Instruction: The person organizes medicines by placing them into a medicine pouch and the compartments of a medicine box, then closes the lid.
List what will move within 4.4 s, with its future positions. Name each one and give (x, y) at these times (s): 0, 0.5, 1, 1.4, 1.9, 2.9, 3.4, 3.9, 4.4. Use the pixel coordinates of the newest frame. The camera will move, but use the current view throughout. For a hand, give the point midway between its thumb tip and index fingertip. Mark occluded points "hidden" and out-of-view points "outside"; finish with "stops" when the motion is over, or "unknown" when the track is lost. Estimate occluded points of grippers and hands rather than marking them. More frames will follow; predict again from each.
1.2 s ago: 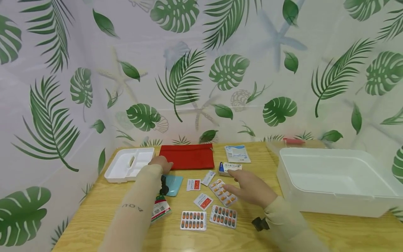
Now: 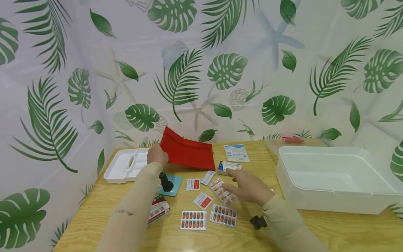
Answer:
red zippered pouch: (187, 152) (184, 137) (196, 138) (205, 141) (203, 149) (209, 162) (222, 164) (209, 163) (206, 163)
left hand: (172, 148) (172, 131) (172, 138) (179, 143) (178, 141) (179, 148) (208, 158) (229, 169) (230, 170)
right hand: (227, 174) (230, 165) (231, 157) (238, 152) (238, 150) (242, 149) (240, 156) (228, 165) (227, 168)

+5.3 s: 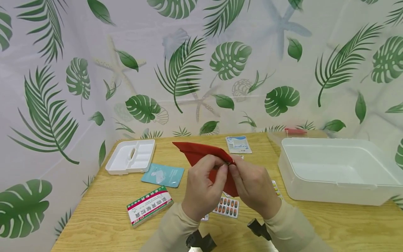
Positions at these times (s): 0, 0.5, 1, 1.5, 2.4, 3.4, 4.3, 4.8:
red zippered pouch: (208, 157) (208, 159) (207, 160) (209, 163) (215, 166) (217, 161) (230, 153) (234, 150)
left hand: (231, 162) (228, 165) (231, 167) (227, 164) (220, 159) (213, 154) (197, 146) (186, 141)
right hand: (230, 161) (229, 160) (232, 162) (233, 158) (241, 152) (253, 144) (272, 136) (278, 134)

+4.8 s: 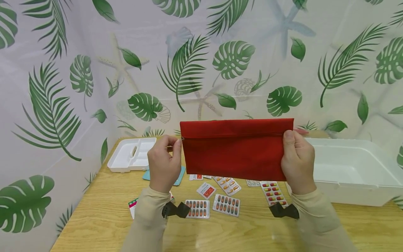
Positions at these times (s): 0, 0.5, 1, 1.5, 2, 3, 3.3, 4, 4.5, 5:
red zippered pouch: (236, 149) (232, 151) (220, 154) (222, 157) (224, 157) (229, 157) (230, 156) (220, 153) (214, 152) (205, 149)
left hand: (188, 140) (200, 139) (195, 138) (198, 141) (198, 141) (208, 153) (205, 152) (196, 142) (191, 139) (183, 137)
right hand: (281, 134) (274, 135) (265, 136) (268, 138) (269, 136) (265, 137) (262, 138) (256, 142) (250, 145) (258, 162)

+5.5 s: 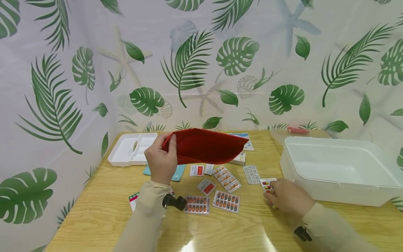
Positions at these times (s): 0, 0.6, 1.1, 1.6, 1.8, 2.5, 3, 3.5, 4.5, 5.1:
red zippered pouch: (205, 146) (204, 147) (203, 147) (204, 147) (203, 147) (205, 148) (202, 146) (203, 148) (210, 153) (215, 154)
blister pack of red-and-yellow capsules: (272, 189) (257, 194) (249, 199) (250, 199) (251, 198) (260, 193) (253, 166) (263, 130) (233, 140) (222, 160)
left hand: (183, 133) (184, 134) (183, 133) (183, 133) (183, 133) (185, 134) (181, 133) (183, 133) (193, 136) (198, 138)
right hand: (268, 190) (259, 195) (253, 194) (258, 199) (258, 198) (264, 182) (259, 161) (270, 136) (249, 149) (236, 160)

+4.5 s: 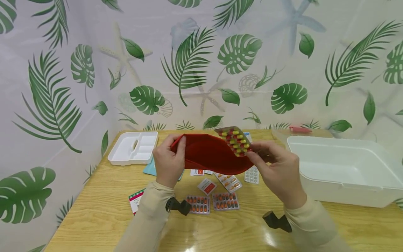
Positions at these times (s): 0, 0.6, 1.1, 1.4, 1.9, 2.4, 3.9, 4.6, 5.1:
red zippered pouch: (211, 153) (217, 154) (224, 159) (224, 159) (217, 156) (192, 143) (186, 141) stops
blister pack of red-and-yellow capsules: (236, 141) (223, 161) (222, 169) (222, 169) (220, 169) (202, 154) (195, 151) stops
white, green and red medicine carton: (137, 200) (137, 200) (137, 200) (137, 200) (137, 200) (137, 200) (137, 200) (160, 194) (161, 193)
left hand: (194, 136) (199, 137) (207, 142) (207, 142) (196, 137) (170, 129) (163, 128) stops
right hand: (251, 149) (238, 160) (236, 167) (237, 167) (234, 164) (259, 143) (179, 185) (174, 189) (175, 187)

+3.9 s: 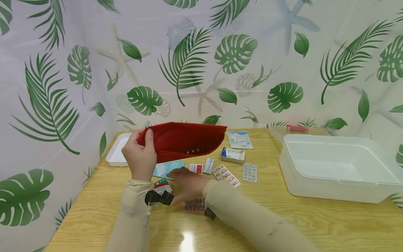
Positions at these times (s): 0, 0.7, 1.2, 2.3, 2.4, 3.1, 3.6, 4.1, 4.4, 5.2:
red zippered pouch: (184, 141) (185, 141) (186, 141) (189, 142) (189, 142) (191, 143) (196, 146) (198, 151) (199, 151) (204, 149)
blister pack of red-and-yellow capsules: (193, 150) (194, 150) (194, 151) (196, 153) (197, 153) (202, 154) (207, 159) (212, 164) (207, 162) hidden
white, green and red medicine carton: (161, 189) (159, 193) (160, 192) (188, 180) (194, 174) (251, 126) (255, 113) (221, 134) (213, 147) (209, 152)
left hand: (161, 128) (162, 128) (162, 128) (166, 129) (167, 129) (167, 129) (175, 131) (182, 134) (181, 134) (187, 135)
right hand: (178, 185) (173, 188) (174, 187) (205, 167) (211, 163) (265, 127) (270, 122) (248, 139) (237, 149) (230, 151)

